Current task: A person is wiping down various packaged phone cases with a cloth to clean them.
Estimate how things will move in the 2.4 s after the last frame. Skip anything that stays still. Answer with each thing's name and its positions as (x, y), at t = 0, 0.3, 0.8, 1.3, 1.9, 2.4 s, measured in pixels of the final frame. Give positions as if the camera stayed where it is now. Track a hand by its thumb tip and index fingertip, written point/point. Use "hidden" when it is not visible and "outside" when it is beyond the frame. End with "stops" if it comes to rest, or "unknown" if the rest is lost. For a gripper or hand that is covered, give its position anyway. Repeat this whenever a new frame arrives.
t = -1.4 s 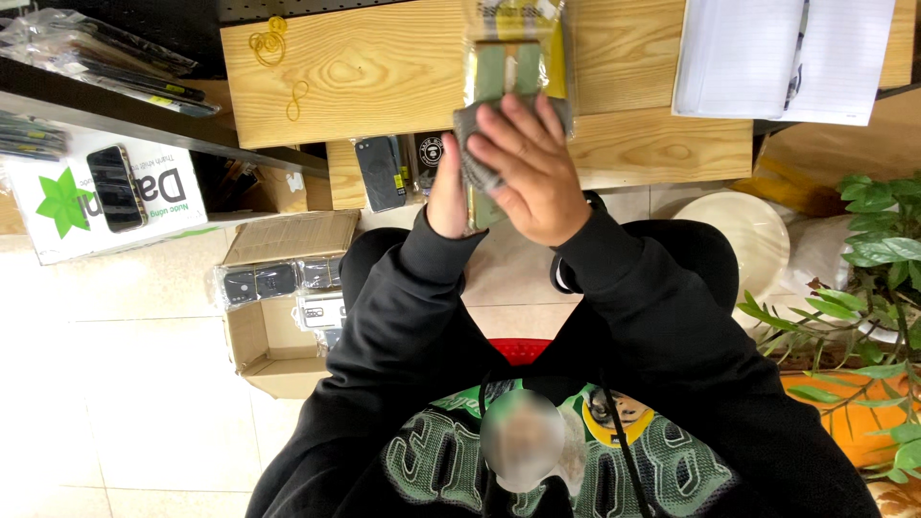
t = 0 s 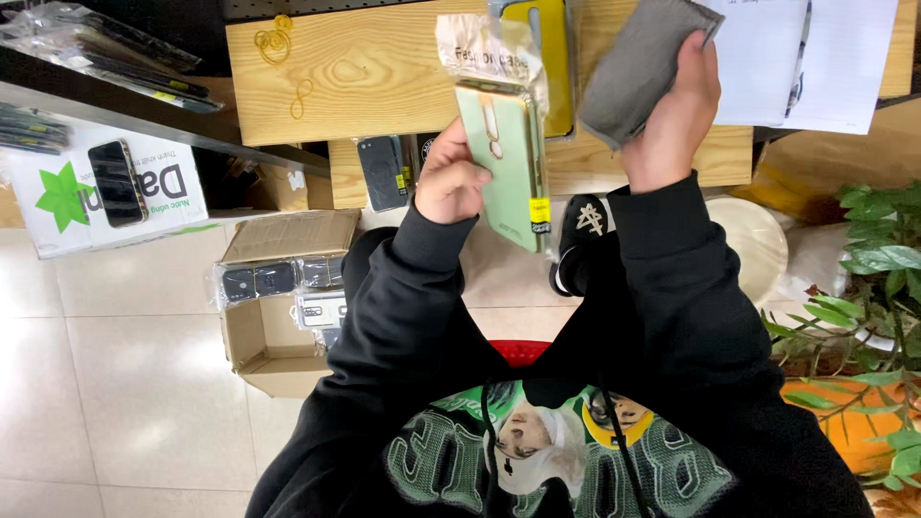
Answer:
green phone case in clear packaging: (505, 148) (517, 115) (525, 128) (504, 121) (533, 133) (515, 127)
gray cleaning cloth: (643, 69) (653, 68) (662, 61) (665, 59) (671, 59) (660, 59)
left hand: (488, 175)/(501, 119) (504, 152)/(505, 133) (515, 158)/(505, 133) (478, 121)/(472, 94) (504, 165)/(512, 143) (489, 155)/(493, 128)
right hand: (698, 37)/(676, 26) (680, 35)/(686, 29) (707, 33)/(705, 17) (708, 30)/(705, 16) (706, 30)/(707, 13) (674, 55)/(685, 34)

